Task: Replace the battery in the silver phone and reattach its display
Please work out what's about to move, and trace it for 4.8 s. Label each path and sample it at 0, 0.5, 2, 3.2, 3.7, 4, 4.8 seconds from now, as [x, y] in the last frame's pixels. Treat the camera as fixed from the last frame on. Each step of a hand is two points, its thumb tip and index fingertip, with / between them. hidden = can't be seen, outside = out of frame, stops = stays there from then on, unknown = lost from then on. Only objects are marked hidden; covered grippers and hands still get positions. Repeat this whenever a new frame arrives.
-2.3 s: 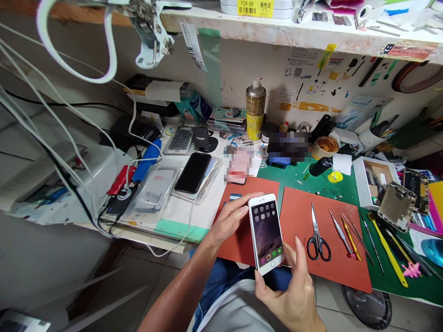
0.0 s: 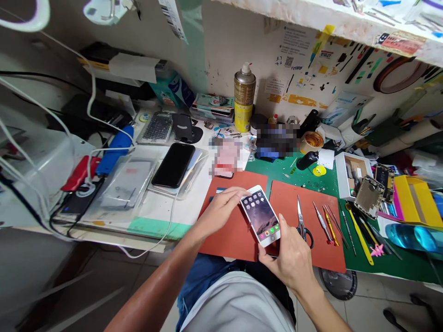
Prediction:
silver phone with white display: [261, 217] [264, 214] [262, 215] [255, 217] [251, 216] [253, 214] [249, 215]
left hand: [242, 192]/[252, 193] [245, 198]/[257, 184] [234, 219]/[250, 200] [234, 187]/[255, 182] [231, 183]/[255, 179] [235, 191]/[257, 184] [234, 194]/[252, 184]
right hand: [265, 240]/[282, 215] [266, 239]/[280, 216] [259, 235]/[279, 208] [255, 240]/[279, 214] [245, 243]/[272, 223] [246, 241]/[279, 225] [241, 243]/[276, 228]

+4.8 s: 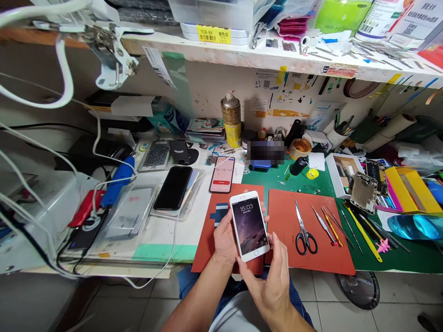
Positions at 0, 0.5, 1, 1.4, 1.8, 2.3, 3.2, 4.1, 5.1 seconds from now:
silver phone with white display: [249, 226] [249, 226] [248, 225] [250, 226] [250, 227] [250, 227] [250, 228] [247, 229] [248, 237]
left hand: [232, 208]/[249, 196] [232, 207]/[244, 193] [232, 207]/[240, 192] [233, 207]/[241, 192] [233, 209]/[239, 194] [234, 209]/[240, 193] [233, 210]/[240, 193] [232, 209]/[262, 210] [234, 215]/[261, 217]
right hand: [245, 256]/[275, 235] [243, 255]/[274, 235] [244, 255]/[274, 234] [245, 255]/[274, 235] [245, 256]/[275, 236] [245, 256]/[275, 237] [246, 256]/[274, 237] [254, 266]/[270, 244] [291, 244]/[292, 237]

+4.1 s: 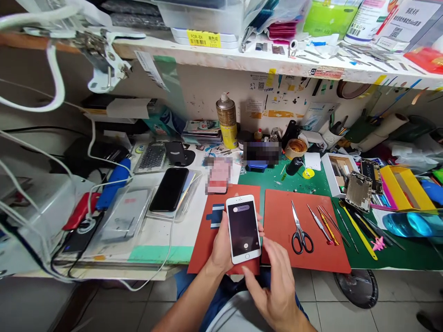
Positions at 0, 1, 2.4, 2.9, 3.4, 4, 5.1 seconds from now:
silver phone with white display: [243, 229] [244, 236] [244, 235] [243, 236] [243, 236] [248, 233] [263, 234]
black-handled scissors: [299, 231] [297, 226] [336, 163] [338, 171] stops
left hand: [228, 209]/[258, 210] [230, 215]/[257, 217] [232, 214]/[256, 216] [231, 215]/[255, 217] [232, 215]/[255, 215] [230, 210]/[244, 201] [239, 234]/[251, 214]
right hand: [250, 265]/[265, 243] [287, 244]/[288, 236] [338, 163]/[335, 169] unknown

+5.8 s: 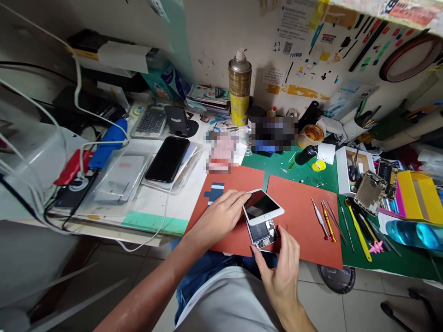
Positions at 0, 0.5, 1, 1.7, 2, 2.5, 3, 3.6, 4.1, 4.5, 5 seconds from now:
left hand: [241, 207]/[253, 197] [244, 198]/[252, 194] [244, 209]/[250, 196] [244, 214]/[249, 201] [244, 215]/[248, 202] [244, 214]/[248, 202] [243, 214]/[248, 202] [243, 214]/[248, 202] [231, 218]/[250, 200] [231, 218]/[249, 199] [240, 217]/[250, 197]

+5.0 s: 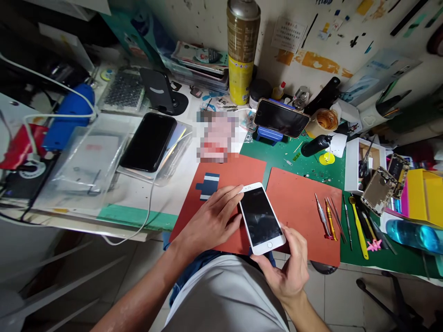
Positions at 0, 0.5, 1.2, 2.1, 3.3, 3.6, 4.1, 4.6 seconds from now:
left hand: [237, 213]/[249, 193] [234, 198]/[250, 190] [236, 195]/[250, 191] [243, 193]/[250, 190] stops
right hand: [255, 251]/[286, 229] [290, 230]/[289, 230] [285, 224]/[283, 224] [278, 227]/[267, 220] [271, 212]/[267, 211] [272, 195]/[266, 196] [268, 196]/[266, 202] [266, 201]/[267, 209]

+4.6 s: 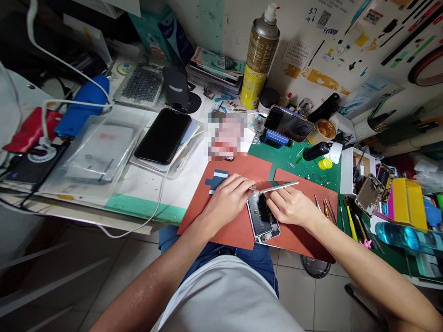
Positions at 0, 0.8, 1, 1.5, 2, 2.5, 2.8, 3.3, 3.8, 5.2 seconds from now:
silver phone with white display: [263, 216] [267, 208] [274, 210] [271, 210] [267, 209] [266, 212] [264, 212] stops
thin black pry tool: hidden hidden hidden [356, 219] [354, 222] [333, 234] [291, 218] [280, 215] [279, 214] [295, 194]
left hand: [251, 189]/[257, 189] [251, 186]/[267, 182] [254, 186]/[275, 182] unknown
right hand: [272, 197]/[272, 207] [296, 217]/[294, 215] [367, 227]/[359, 225] [359, 225]/[354, 224] [359, 223]/[352, 220] [324, 232]/[322, 227] [286, 218]/[280, 214] [276, 212]/[268, 205] [275, 212]/[267, 203] [286, 192]/[283, 194]

